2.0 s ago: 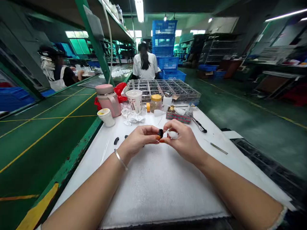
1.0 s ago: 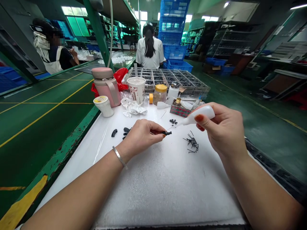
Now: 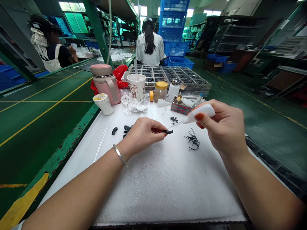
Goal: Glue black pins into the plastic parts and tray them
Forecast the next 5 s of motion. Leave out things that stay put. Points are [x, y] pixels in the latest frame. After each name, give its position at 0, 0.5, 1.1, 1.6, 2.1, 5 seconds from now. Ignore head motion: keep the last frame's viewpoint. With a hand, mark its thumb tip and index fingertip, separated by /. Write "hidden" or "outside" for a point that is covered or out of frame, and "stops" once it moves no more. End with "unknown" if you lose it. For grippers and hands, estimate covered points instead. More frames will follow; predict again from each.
white glue bottle: [200, 112] [200, 113] [200, 112] [199, 111] [199, 112] [184, 123]
curved black plastic part: [168, 132] [168, 132] [168, 132] [168, 132] [168, 131] [170, 120]
left hand: [166, 135]/[169, 132] [166, 135]/[169, 132] [166, 134]/[169, 132] [165, 135]/[169, 132] [166, 135]/[169, 133] [175, 127]/[168, 128]
right hand: [192, 113]/[193, 114] [193, 114]/[193, 114] [194, 112]/[194, 114] [194, 112]/[193, 114] [194, 112]/[192, 113] [173, 124]/[174, 131]

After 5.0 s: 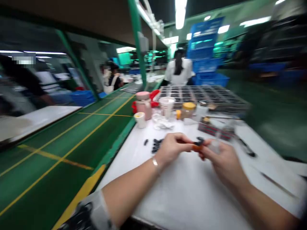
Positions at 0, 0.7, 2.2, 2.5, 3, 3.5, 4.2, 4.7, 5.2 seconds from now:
white glue bottle: [213, 147] [241, 136] [225, 144] [222, 148] stops
curved black plastic part: [199, 141] [225, 132] [209, 142] [206, 145] [206, 145] [206, 145] [206, 145] [205, 146] [206, 148]
left hand: [204, 148]/[197, 148] [188, 133]/[184, 134] [192, 141]/[194, 139] [194, 142]/[195, 140] [197, 145]/[195, 139] [201, 145]/[197, 141] [201, 145]/[199, 142] [199, 148]/[199, 145] [202, 152]/[199, 145]
right hand: [201, 146]/[203, 152] [223, 134]/[226, 137] [210, 145]/[215, 152] [208, 148]/[212, 155] [208, 148]/[213, 155] [208, 148]/[213, 156] [207, 148]/[211, 156] [207, 150]/[210, 156] [206, 152]/[212, 157]

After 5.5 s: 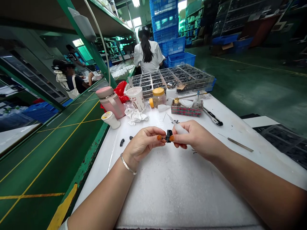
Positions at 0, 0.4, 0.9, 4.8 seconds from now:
right hand: [171, 140]/[177, 143] [169, 140]/[176, 143] [170, 133]/[173, 137] outside

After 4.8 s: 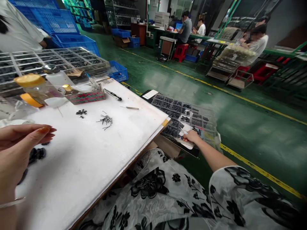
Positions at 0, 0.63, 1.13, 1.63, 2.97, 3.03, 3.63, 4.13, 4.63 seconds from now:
white glue bottle: hidden hidden [82, 112] [99, 124] [80, 102] [80, 102] [67, 112] [67, 116] [66, 125]
curved black plastic part: hidden hidden [37, 152] [34, 145] [75, 148] [75, 150] [39, 133] [44, 131] [52, 132]
thin black pin: hidden hidden hidden hidden [69, 116] [67, 116] [41, 131] [47, 128] hidden

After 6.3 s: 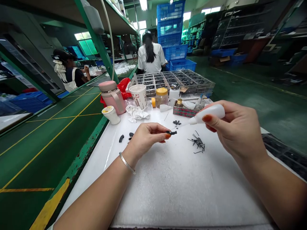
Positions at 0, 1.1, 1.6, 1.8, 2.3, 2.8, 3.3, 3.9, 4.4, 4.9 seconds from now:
white glue bottle: [209, 114] [205, 117] [205, 116] [205, 116] [205, 116] [205, 116] [205, 117] [196, 117] [186, 130] [189, 127]
curved black plastic part: [172, 132] [173, 134] [173, 134] [173, 134] [173, 134] [173, 134] [173, 134] [172, 130] [176, 138] [175, 132]
right hand: [201, 116]/[199, 116] [196, 119]/[198, 117] [197, 120]/[198, 117] [196, 119]/[198, 118] [196, 119]/[198, 118] [197, 119]/[198, 117] [196, 119]/[198, 118] [188, 125]/[189, 115] [176, 138]/[176, 134] [174, 132]/[176, 133]

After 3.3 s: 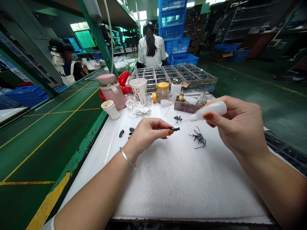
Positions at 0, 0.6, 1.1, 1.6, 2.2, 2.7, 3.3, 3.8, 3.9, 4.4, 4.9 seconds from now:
white glue bottle: [210, 111] [200, 112] [188, 124] [191, 122] [240, 98] [224, 102] [220, 103] [219, 105] [218, 104] [216, 106] [209, 121]
curved black plastic part: [175, 129] [174, 125] [178, 133] [177, 127] [216, 100] [204, 107] [201, 109] [198, 110] [198, 110] [196, 112] [188, 129]
left hand: [175, 132]/[173, 130] [174, 130]/[170, 127] [177, 131]/[176, 123] [179, 132]/[176, 131] [164, 116]/[162, 117] [177, 123]/[181, 126] [175, 122]/[179, 125] [169, 129]/[171, 134] [169, 125]/[173, 129] [174, 126]/[174, 126] [173, 130]/[167, 130]
right hand: [201, 113]/[202, 112] [191, 120]/[192, 109] [178, 132]/[178, 129] [177, 127]/[178, 128] [219, 96]/[219, 103] [209, 101]/[205, 108] [204, 104]/[202, 110] [201, 105]/[201, 111] [201, 105]/[201, 111] [198, 107]/[199, 114] [189, 128]/[191, 133]

